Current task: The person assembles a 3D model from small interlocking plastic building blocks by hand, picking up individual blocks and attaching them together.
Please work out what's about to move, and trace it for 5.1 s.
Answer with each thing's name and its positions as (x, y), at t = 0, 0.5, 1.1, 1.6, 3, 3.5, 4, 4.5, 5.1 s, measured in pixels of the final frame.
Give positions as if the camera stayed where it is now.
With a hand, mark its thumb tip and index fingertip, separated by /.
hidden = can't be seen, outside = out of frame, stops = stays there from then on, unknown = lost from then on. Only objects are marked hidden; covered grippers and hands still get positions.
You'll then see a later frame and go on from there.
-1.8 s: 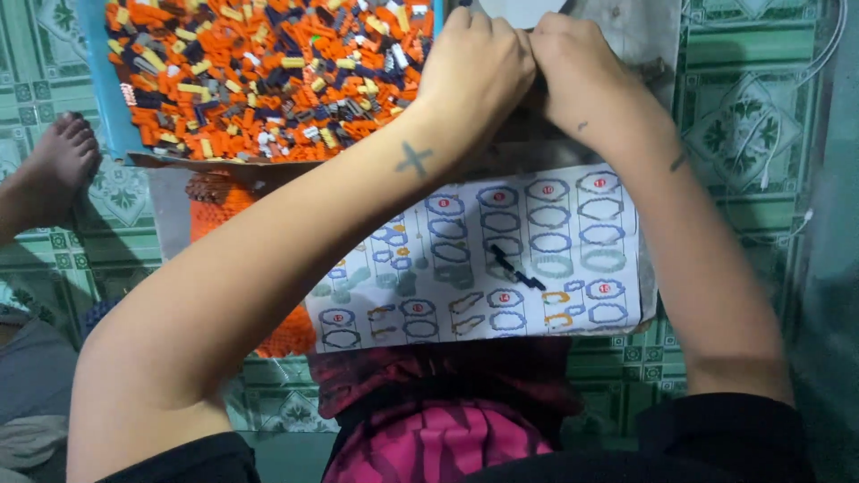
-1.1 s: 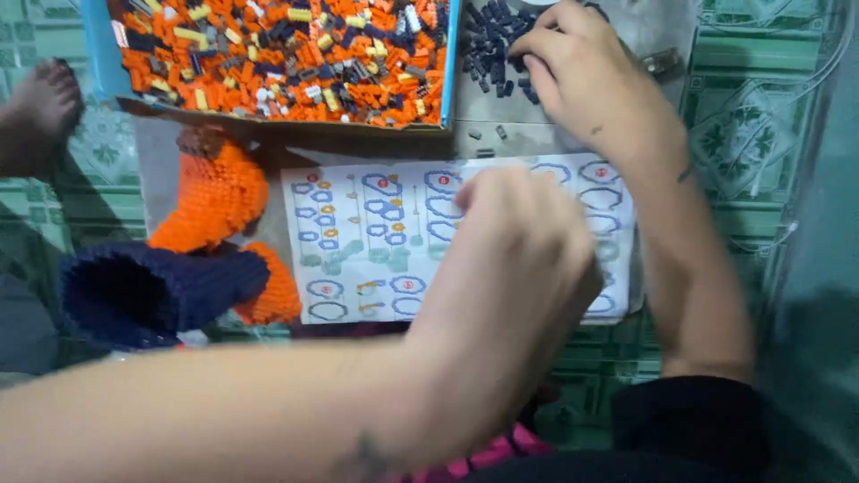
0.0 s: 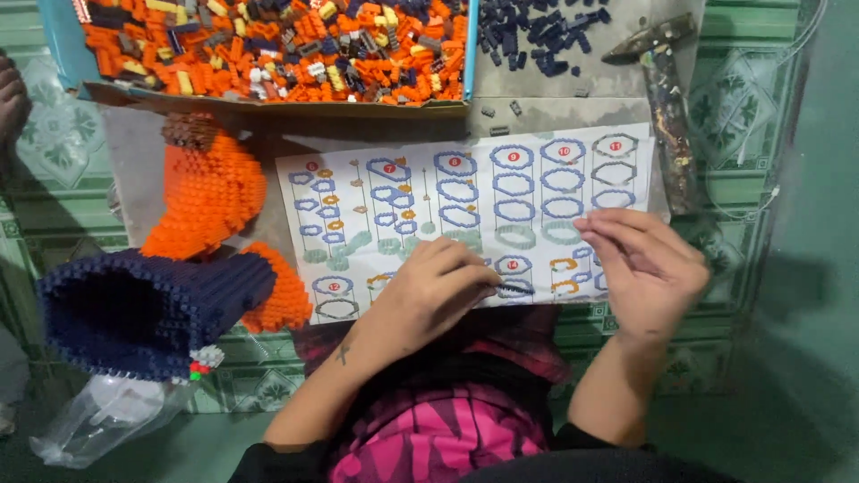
navy block strip assembly: (507, 286) (508, 282) (516, 256) (513, 256) (504, 266) (500, 271) (504, 267) (506, 270) (563, 289)
small navy block: hidden (579, 216) (570, 221) (606, 224) (653, 249) (641, 253) (638, 256) (639, 249) (648, 247)
left hand: (491, 293)/(494, 279) (505, 288)/(513, 276) (519, 267)/(512, 240) (514, 262)/(499, 227) (522, 255)/(524, 229) (521, 258)/(526, 231) (522, 255)/(528, 229) (524, 256)/(531, 235) (581, 277)/(572, 254)
right hand: (586, 236)/(595, 224) (587, 227)/(587, 216) (572, 227)/(573, 218) (609, 224)/(602, 218) (662, 244)/(658, 241) (648, 252)/(648, 249) (645, 254)/(644, 252) (645, 248)/(645, 243) (651, 248)/(656, 242)

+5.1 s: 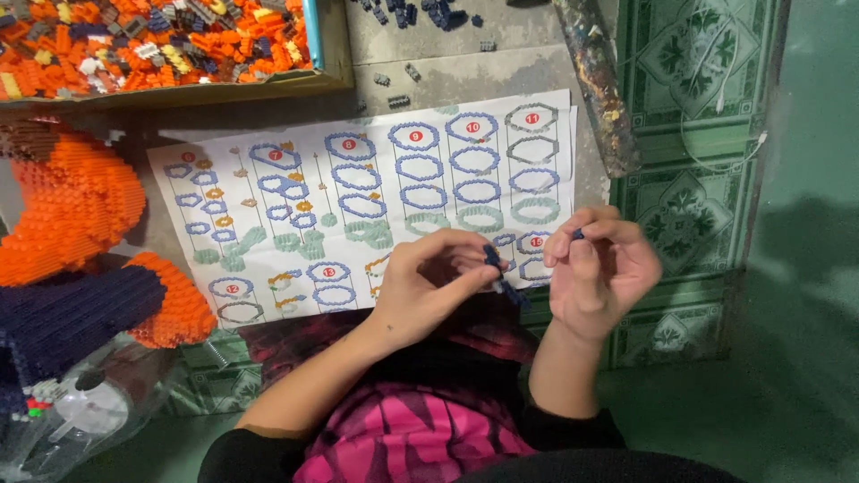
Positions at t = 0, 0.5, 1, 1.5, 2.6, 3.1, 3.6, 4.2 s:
navy block strip assembly: (503, 278) (500, 281) (499, 282) (498, 269) (500, 270) (453, 261) (362, 234) (369, 223)
small navy block: (577, 235) (497, 251) (497, 254) (499, 257) (504, 266) hidden hidden hidden
left hand: (499, 273)/(492, 247) (496, 279)/(495, 251) (496, 279)/(496, 254) (495, 277)/(499, 256) (502, 277)/(507, 259) (441, 263)/(438, 233) (349, 217)/(349, 205) (383, 228)/(382, 214)
right hand: (580, 237)/(587, 230) (507, 248)/(507, 249) (503, 248)/(504, 250) (509, 252)/(505, 251) (521, 266)/(510, 262) (495, 34)/(496, 19) (447, 6)/outside (409, 203)/(396, 200)

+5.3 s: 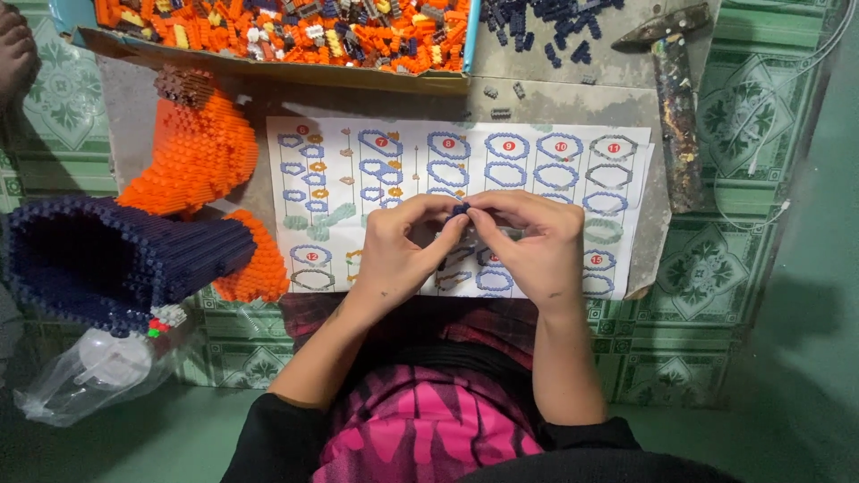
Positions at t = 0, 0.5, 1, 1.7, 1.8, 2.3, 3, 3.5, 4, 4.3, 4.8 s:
navy block strip assembly: (456, 217) (452, 215) (450, 215) (453, 218) (453, 219) (456, 225) (452, 229) (455, 237) stops
small navy block: hidden hidden hidden hidden hidden hidden hidden hidden (490, 197) (473, 197) (472, 197)
left hand: (462, 219)/(462, 207) (456, 215)/(461, 206) (446, 213)/(452, 204) (452, 205)/(444, 186) (458, 200)/(449, 182) (455, 196)/(448, 186) (453, 210)/(459, 185) (458, 214)/(461, 195) (461, 212)/(470, 205) stops
right hand: (476, 210)/(471, 204) (470, 208)/(467, 202) (461, 204)/(449, 197) (454, 223)/(455, 211) (454, 223)/(454, 210) (455, 222)/(456, 214) (586, 38)/(580, 29) (576, 101)/(572, 101) (500, 196)/(494, 195) (488, 195)/(480, 190) (484, 195)/(477, 195)

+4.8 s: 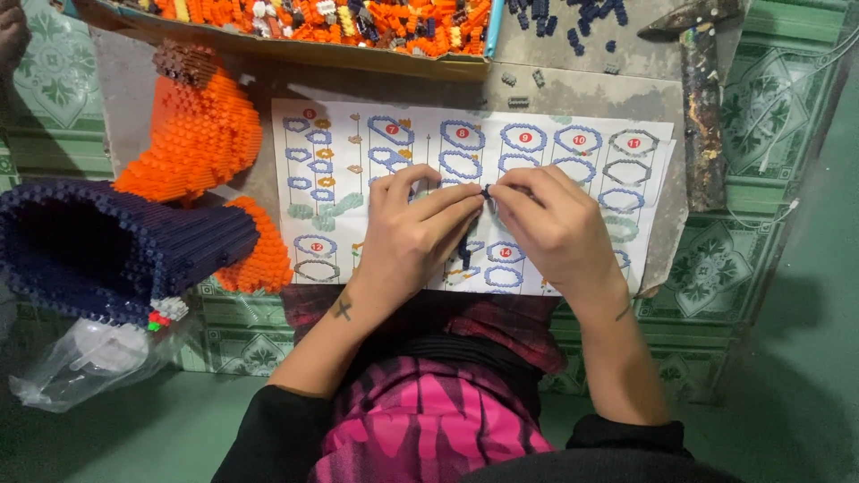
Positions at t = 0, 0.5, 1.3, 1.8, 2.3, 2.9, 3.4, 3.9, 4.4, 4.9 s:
left hand: (475, 207)/(484, 200) (473, 212)/(487, 185) (473, 215)/(484, 185) (473, 212)/(481, 181) (465, 207)/(488, 187) (465, 213)/(487, 193) stops
right hand: (500, 190)/(493, 190) (621, 36)/(607, 16) (548, 5)/(565, 3) (615, 126)/(610, 128) (513, 229)/(507, 229) (522, 204)/(517, 200) (513, 198)/(507, 195) stops

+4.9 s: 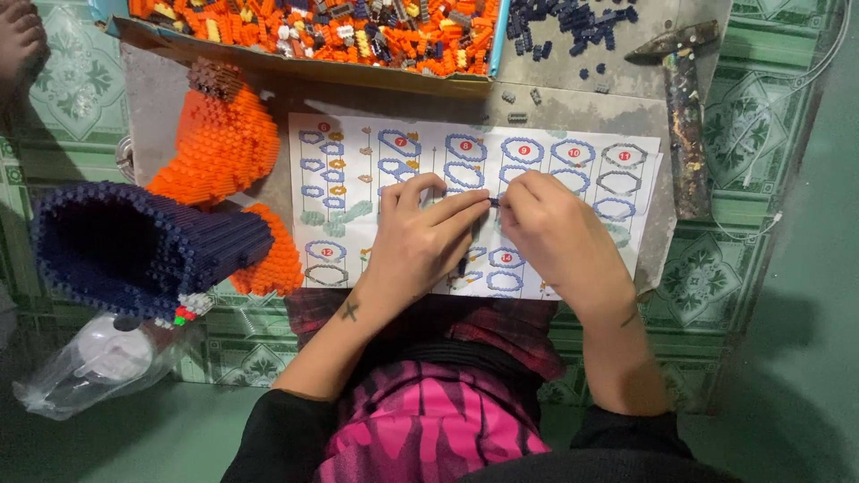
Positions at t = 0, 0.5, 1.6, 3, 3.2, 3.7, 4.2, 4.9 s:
navy block strip assembly: (472, 233) (471, 235) (480, 219) (478, 215) (479, 217) stops
small navy block: hidden hidden hidden (655, 235) (631, 229) (572, 214) (513, 199) (511, 199)
right hand: (512, 205)/(510, 201) (508, 203)/(504, 203) (571, 52)/(563, 36) (657, 237)/(660, 237) (618, 221)/(615, 219) (515, 232)/(509, 232) (523, 205)/(518, 203) (524, 204)/(518, 200)

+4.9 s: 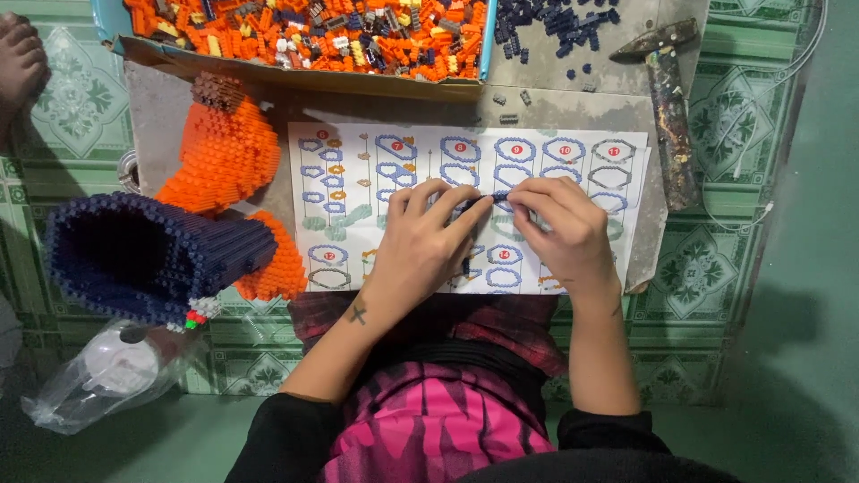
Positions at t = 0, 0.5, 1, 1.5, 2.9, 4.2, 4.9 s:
small navy block: hidden hidden hidden hidden (626, 169) (505, 201) (504, 203)
right hand: (517, 201)/(510, 197) (515, 199)/(507, 199) (484, 227)/(498, 196) (484, 230)/(494, 199) (628, 170)/(633, 157) (512, 205)/(508, 207) (513, 207)/(507, 209)

